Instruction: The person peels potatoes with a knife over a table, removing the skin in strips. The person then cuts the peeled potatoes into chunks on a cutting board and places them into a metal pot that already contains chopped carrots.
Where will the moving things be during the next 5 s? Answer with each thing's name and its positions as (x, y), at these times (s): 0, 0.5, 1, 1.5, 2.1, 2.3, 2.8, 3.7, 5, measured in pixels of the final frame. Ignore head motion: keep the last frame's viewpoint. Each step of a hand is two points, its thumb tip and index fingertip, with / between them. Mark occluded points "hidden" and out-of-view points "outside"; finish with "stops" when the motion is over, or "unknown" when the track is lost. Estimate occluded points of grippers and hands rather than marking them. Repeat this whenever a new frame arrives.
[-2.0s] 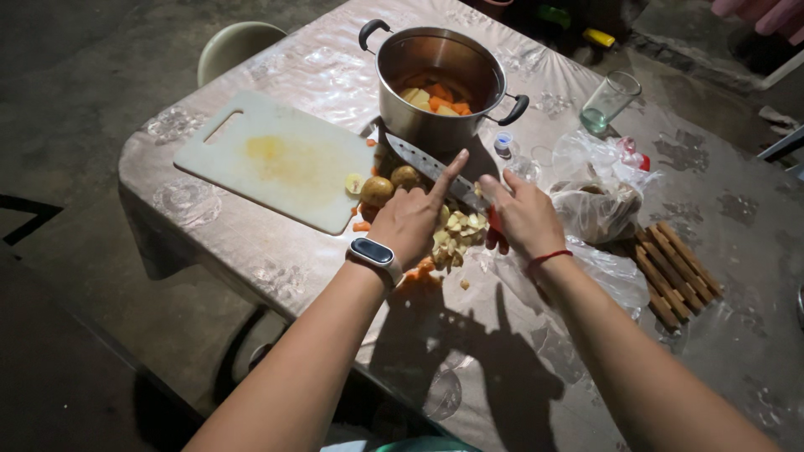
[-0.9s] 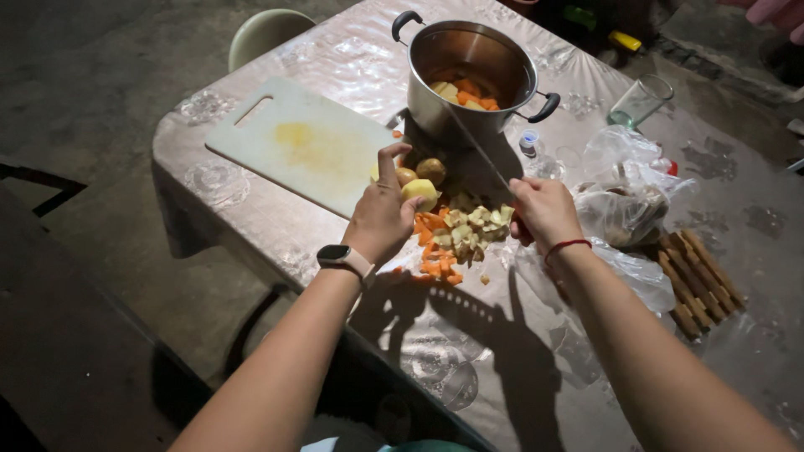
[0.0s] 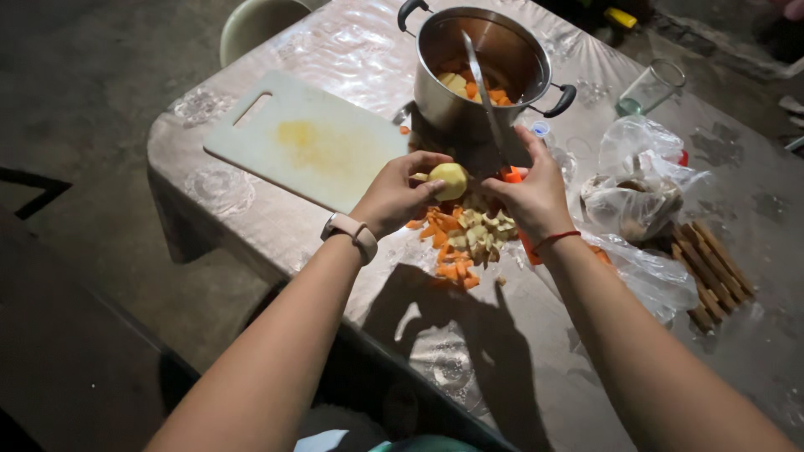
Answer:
orange-handled kitchen knife: (495, 129) (488, 159) (385, 170) (380, 176) (384, 183) (382, 183) (379, 183) (381, 183) (359, 188)
peeled yellow potato: (447, 181) (351, 147) (350, 149) (346, 148) (346, 150) (345, 150) (346, 147) (364, 146) (336, 157)
left hand: (440, 185)/(447, 165) (354, 146)/(345, 130) (350, 156)/(341, 132) (343, 151)/(339, 134) (342, 152)/(338, 137) (343, 154)/(338, 138) (344, 152)/(337, 136) (363, 160)/(346, 133) (327, 164)/(329, 141)
right hand: (482, 187)/(512, 129) (496, 190)/(516, 137) (389, 197)/(392, 164) (382, 193)/(406, 220) (386, 199)/(414, 228) (384, 202)/(408, 228) (379, 203)/(406, 229) (380, 198)/(398, 222) (365, 207)/(383, 233)

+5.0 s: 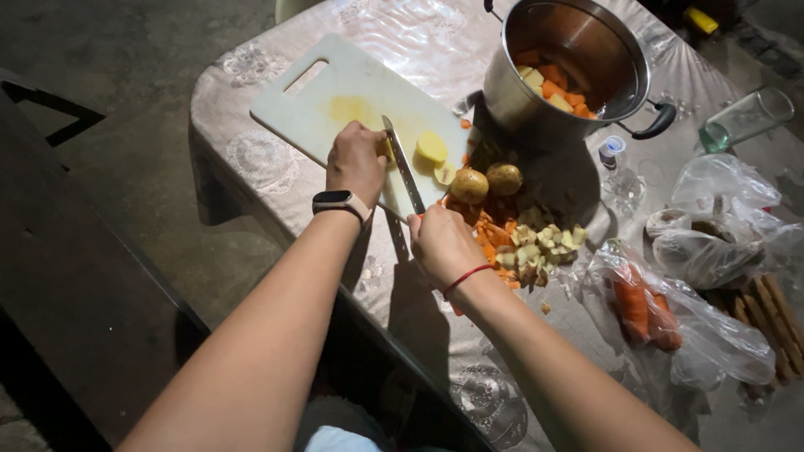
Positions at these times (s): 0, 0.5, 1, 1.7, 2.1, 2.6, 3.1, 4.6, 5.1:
orange-handled kitchen knife: (413, 192) (413, 193) (410, 190) (368, 160) (419, 176) (406, 172) (411, 179) (466, 165) (459, 176)
peeled yellow potato: (389, 151) (389, 151) (393, 143) (398, 136) (403, 121) (390, 137) (395, 138) (413, 135) (417, 141)
left hand: (379, 158)/(386, 133) (382, 159)/(389, 137) (384, 161)/(384, 138) (447, 154)/(451, 150) (391, 97)/(384, 90) (367, 142)/(364, 125) (372, 149)/(374, 130) (391, 147)/(413, 103) (409, 163)/(416, 125)
right hand: (417, 215)/(430, 244) (411, 215)/(429, 245) (427, 207)/(439, 204) (423, 233)/(428, 236) (420, 201)/(441, 227) (406, 198)/(429, 228) (411, 203)/(431, 227) (470, 184)/(474, 195) (468, 192)/(473, 210)

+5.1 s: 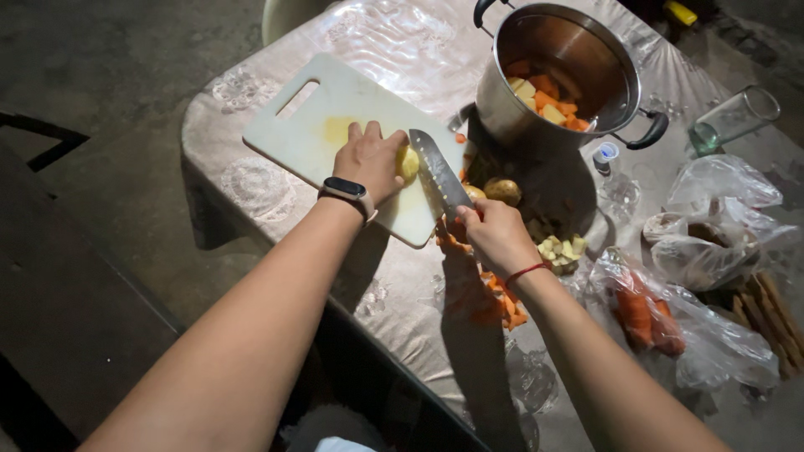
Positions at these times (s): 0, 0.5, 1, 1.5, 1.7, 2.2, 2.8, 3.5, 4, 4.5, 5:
orange-handled kitchen knife: (451, 191) (433, 194) (436, 196) (419, 213) (421, 203) (565, 137) (586, 128) (620, 154) (623, 185) (544, 241) (530, 235)
peeled yellow potato: (407, 162) (398, 155) (385, 156) (388, 153) (388, 140) (547, 54) (531, 97) stops
small brown potato: (474, 195) (474, 195) (474, 195) (474, 195) (474, 195) (474, 195) (474, 195) (474, 195) (481, 195) (529, 203) (534, 209)
left hand: (400, 180)/(405, 141) (401, 177)/(401, 138) (393, 173)/(387, 142) (395, 163)/(384, 138) (398, 153)/(387, 129) (557, 75)/(553, 39) (420, 123)/(421, 108) (548, 69)/(540, 53) (491, 206)/(467, 187) (496, 204)/(520, 196) (493, 223)/(506, 222)
right hand: (461, 207)/(468, 225) (441, 206)/(446, 222) (452, 211)/(451, 234) (430, 227)/(428, 241) (436, 218)/(437, 230) (569, 149)/(573, 162) (575, 160)/(610, 148) (595, 187)/(599, 204) (598, 214)/(604, 238) (548, 278)/(584, 213) (539, 278)/(578, 211)

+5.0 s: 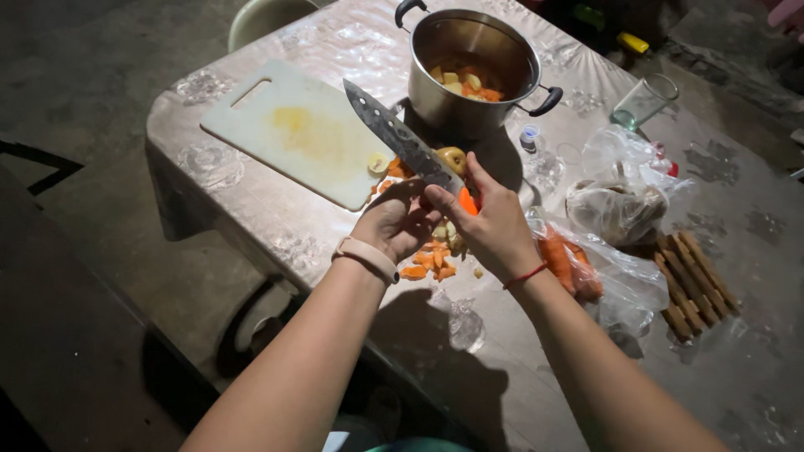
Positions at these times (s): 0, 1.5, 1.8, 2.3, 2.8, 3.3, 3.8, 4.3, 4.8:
orange-handled kitchen knife: (427, 164) (446, 166) (451, 157) (448, 157) (455, 145) (507, 155) (446, 160) (445, 167) (449, 158)
left hand: (421, 180)/(432, 178) (441, 173)/(451, 165) (441, 176)/(453, 174) (443, 171)/(455, 170) (447, 175)/(461, 169) (437, 155)/(461, 165) (437, 171)/(446, 159) (438, 183)/(444, 176) (432, 162)/(454, 159)
right hand: (430, 192)/(471, 148) (452, 190)/(472, 149) (459, 189)/(473, 158) (459, 186)/(472, 155) (466, 178)/(474, 154) (529, 140)/(487, 150) (454, 185)/(482, 142) (451, 190)/(478, 150) (460, 185)/(470, 142)

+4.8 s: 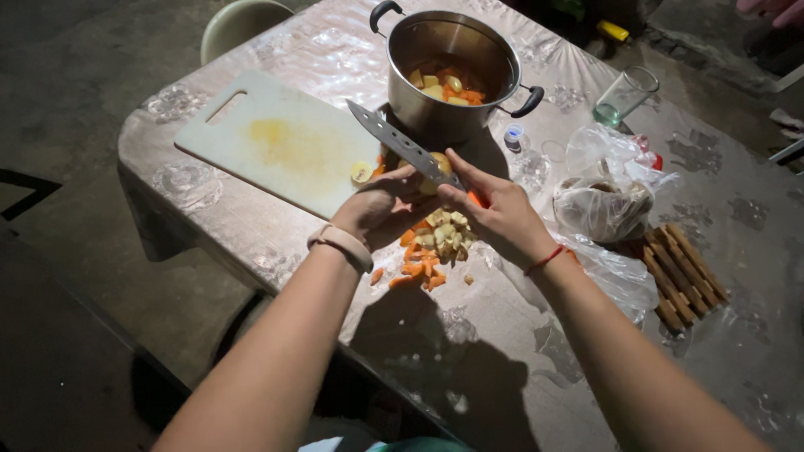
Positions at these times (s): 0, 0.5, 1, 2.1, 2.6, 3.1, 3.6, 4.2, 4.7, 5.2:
orange-handled kitchen knife: (428, 164) (429, 158) (428, 165) (424, 171) (432, 156) (428, 158) (428, 155) (475, 166) (421, 171) (422, 175)
small brown potato: (435, 171) (436, 177) (443, 173) (444, 175) (438, 173) (438, 173) (437, 175) (432, 152) (440, 157) (440, 162)
left hand: (413, 168)/(435, 164) (421, 167)/(444, 159) (425, 176)/(444, 174) (425, 186)/(438, 157) (425, 181)/(440, 157) (424, 173)/(438, 164) (423, 183)/(436, 162) (418, 142)/(441, 152) (416, 155)/(435, 145) (414, 161)/(427, 152)
right hand: (441, 192)/(449, 147) (445, 185)/(447, 150) (442, 191)/(455, 156) (439, 200)/(450, 159) (451, 191)/(456, 156) (447, 194)/(455, 153) (445, 186)/(448, 154) (492, 159)/(463, 192) (420, 198)/(463, 137) (427, 203)/(456, 147)

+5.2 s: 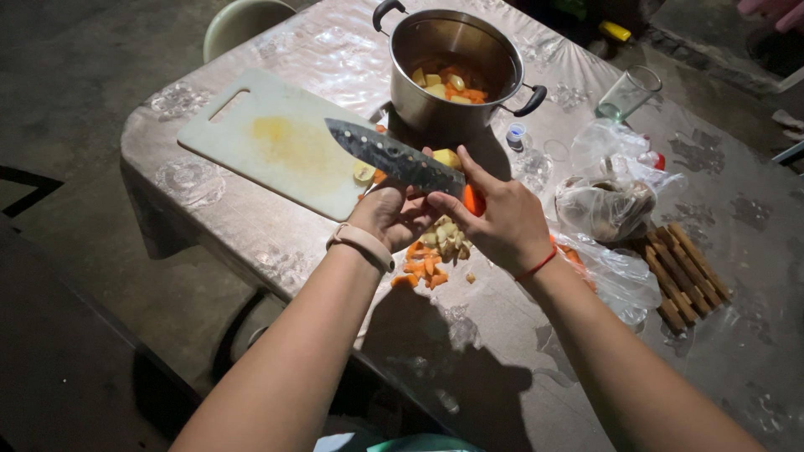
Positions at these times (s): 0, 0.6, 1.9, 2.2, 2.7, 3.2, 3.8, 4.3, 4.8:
orange-handled kitchen knife: (427, 175) (431, 166) (441, 153) (450, 154) (443, 148) (422, 168) stops
small brown potato: (445, 162) (446, 165) (440, 179) (441, 177) (434, 167) (446, 164) stops
left hand: (419, 160)/(431, 151) (422, 172)/(430, 172) (419, 167)/(438, 167) (427, 168)/(448, 158) (413, 159)/(432, 162) (415, 183)/(430, 176) (413, 163)/(429, 153) (421, 172)/(438, 172) (430, 152)/(436, 173)
right hand: (432, 202)/(462, 146) (439, 190)/(462, 150) (456, 187)/(456, 154) (465, 179)/(449, 167) (453, 176)/(463, 152) (434, 196)/(467, 139) (435, 201)/(461, 141) (441, 199)/(452, 150) (440, 202)/(463, 148)

